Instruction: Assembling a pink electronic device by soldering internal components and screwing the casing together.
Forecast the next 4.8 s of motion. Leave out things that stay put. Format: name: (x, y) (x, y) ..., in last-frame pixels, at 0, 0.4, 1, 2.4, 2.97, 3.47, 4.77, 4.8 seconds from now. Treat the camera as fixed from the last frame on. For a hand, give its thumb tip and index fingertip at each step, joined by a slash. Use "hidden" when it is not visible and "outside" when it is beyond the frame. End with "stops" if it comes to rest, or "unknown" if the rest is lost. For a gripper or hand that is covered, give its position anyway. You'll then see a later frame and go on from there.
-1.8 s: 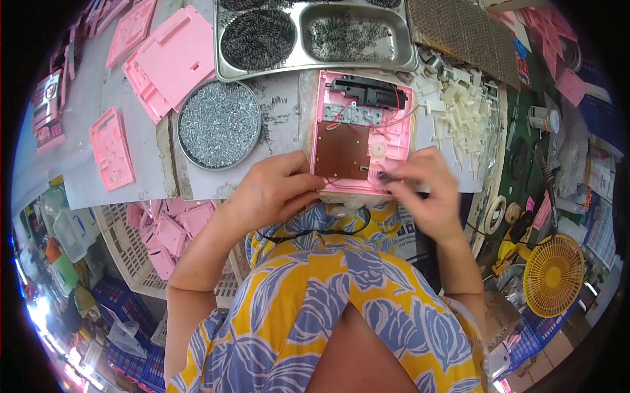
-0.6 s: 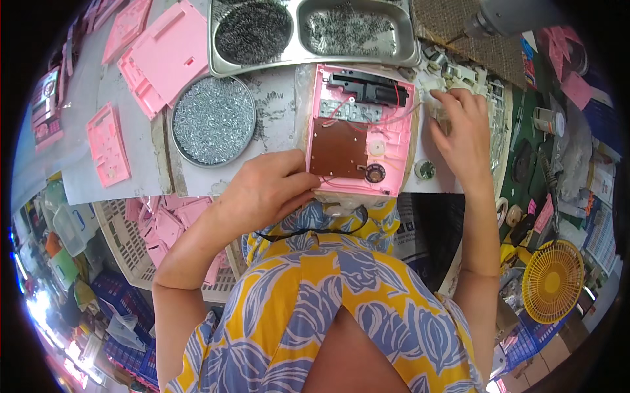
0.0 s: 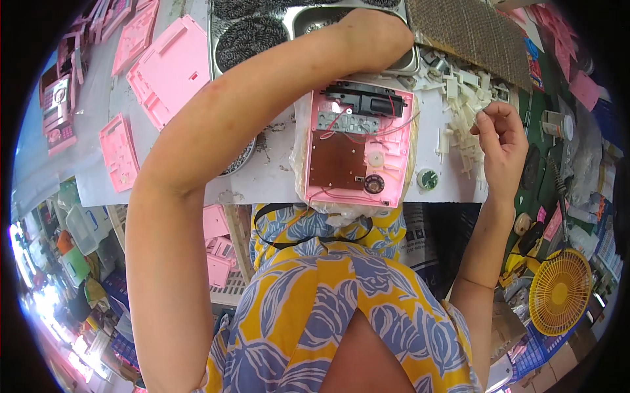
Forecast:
white plastic latch: (477, 125) (413, 187) (380, 199) (435, 188) (456, 195) (480, 188) hidden hidden
left hand: (390, 50)/(390, 45) (364, 156)/(370, 144) (354, 191)/(352, 179) (432, 51)/(429, 40) (418, 42)/(424, 28) (390, 160)/(386, 151) (352, 217)/(378, 171) (351, 218)/(379, 171)
right hand: (477, 116)/(479, 100) (424, 186)/(425, 172) (393, 201)/(395, 187) (443, 199)/(418, 167) (461, 205)/(440, 172) (485, 196)/(466, 165) (389, 171)/(392, 154) (389, 171)/(391, 155)

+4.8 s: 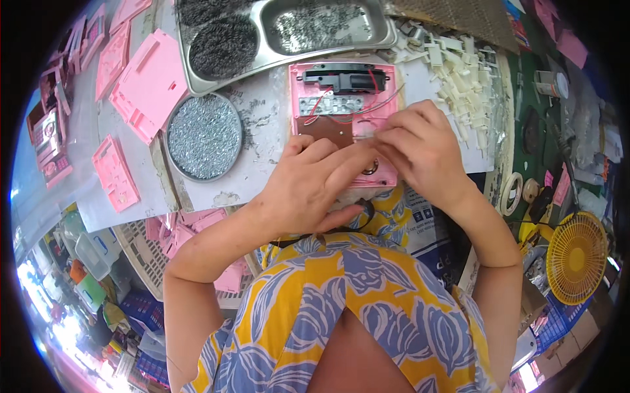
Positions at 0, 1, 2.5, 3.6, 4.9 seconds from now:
small silver motor: hidden (426, 134) (426, 153) (375, 197) (363, 211)
left hand: (350, 204)/(371, 150) (416, 134)/(413, 115) (360, 125)/(369, 108) (353, 216)/(356, 187) (343, 212)/(339, 202)
right hand: (383, 149)/(382, 132) (420, 154)/(427, 115) (431, 161)/(426, 136) (381, 217)/(368, 171) (365, 222)/(365, 196)

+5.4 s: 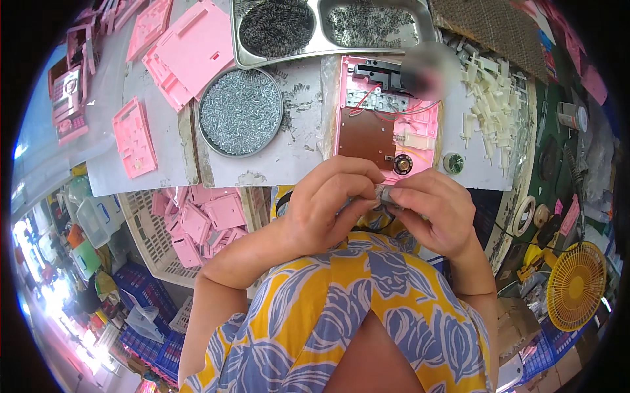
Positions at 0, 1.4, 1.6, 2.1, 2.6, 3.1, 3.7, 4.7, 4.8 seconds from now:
small silver motor: (387, 196) (423, 113) stops
black-handled soldering iron: (583, 186) (583, 186) (583, 186) (583, 186) (583, 186) (583, 186) (577, 243) (488, 171) (488, 171)
thin red and green wire pair: (418, 111) (380, 90) (395, 85) (415, 116) (411, 121) hidden hidden (422, 119) (422, 119)
left hand: (370, 198)/(372, 191) (380, 105)/(375, 98) (387, 99)/(384, 90) (388, 122)/(393, 108) (391, 124)/(402, 88) (403, 117)/(408, 116) (413, 124)/(412, 117) stops
right hand: (391, 208)/(395, 192) (429, 124)/(432, 107) (407, 120)/(411, 110) (410, 123)/(415, 116) (431, 131)/(434, 127) (519, 189)/(524, 183) (581, 240)/(575, 236) (463, 178)/(478, 164) (462, 178)/(477, 163)

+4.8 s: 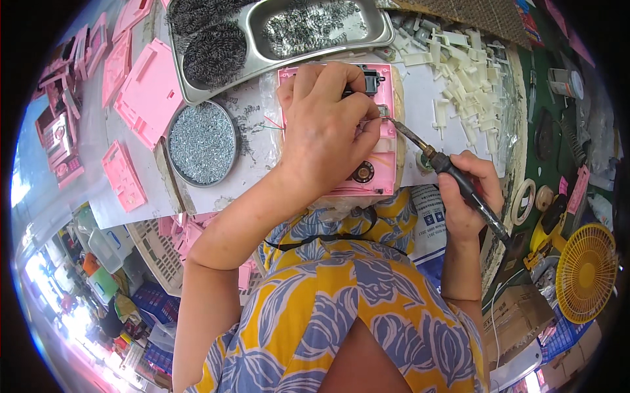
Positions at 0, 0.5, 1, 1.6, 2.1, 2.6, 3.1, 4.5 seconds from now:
black-handled soldering iron: (452, 172) (437, 183) (453, 181) (462, 181) (461, 177) (446, 168) (438, 164) (458, 172)
left hand: (370, 123)/(368, 113) (371, 123)/(369, 114) (370, 121)/(369, 114) (372, 121)/(368, 113) (372, 122)/(370, 113) (377, 116)/(370, 111) (377, 114)/(368, 110) (373, 124)/(355, 110)
right hand: (436, 176)/(452, 157) (425, 182)/(443, 172) (440, 182)/(463, 168) (446, 180)/(469, 166) (444, 180)/(467, 164) (432, 175)/(452, 157) (425, 171)/(445, 155) (445, 174)/(466, 159)

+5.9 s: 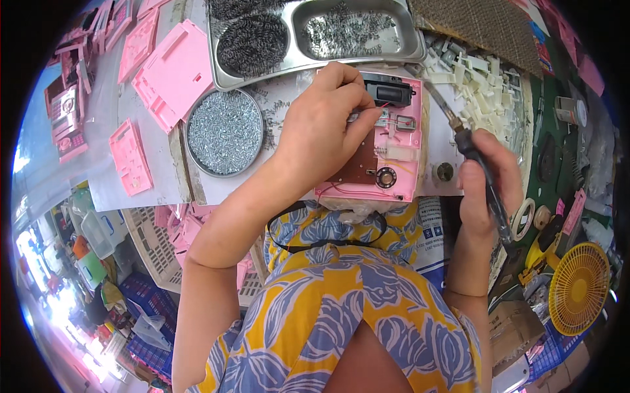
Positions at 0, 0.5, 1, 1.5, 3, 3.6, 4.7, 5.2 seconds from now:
black-handled soldering iron: (471, 151) (445, 161) (446, 160) (442, 154) (470, 171) (505, 187) (494, 190) (455, 214)
left hand: (372, 117)/(363, 109) (369, 116)/(358, 111) (368, 110)/(360, 106) (370, 109)/(360, 105) (368, 110)/(359, 105) (384, 171)/(390, 162) (385, 168)/(389, 160) (377, 166)/(380, 159)
right hand: (455, 161)/(469, 136) (435, 167)/(445, 148) (436, 171)/(442, 150) (436, 163)/(438, 140) (462, 181)/(470, 158) (497, 195)/(510, 174) (488, 199)/(499, 178) (448, 226)/(454, 205)

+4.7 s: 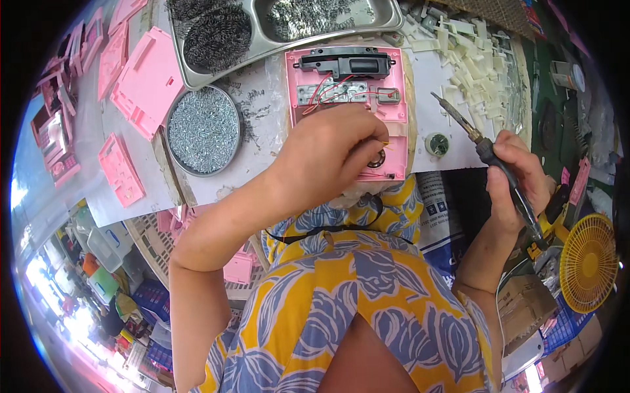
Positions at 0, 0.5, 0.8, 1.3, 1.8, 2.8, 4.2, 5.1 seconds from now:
black-handled soldering iron: (492, 159) (451, 189) (447, 188) (465, 191) (468, 188) (492, 191) hidden (580, 202)
left hand: (370, 146)/(373, 137) (361, 145)/(363, 137) (356, 151)/(362, 138) (364, 148)/(370, 140) (366, 152)/(376, 145) (365, 152)/(372, 146) (370, 155)/(369, 144) (369, 143)/(374, 136)
right hand: (486, 169)/(496, 145) (445, 202)/(449, 179) (438, 200)/(442, 178) (457, 202)/(463, 177) (460, 203)/(467, 178) (494, 200)/(498, 175) (564, 176)/(568, 161) (578, 235)/(576, 219)

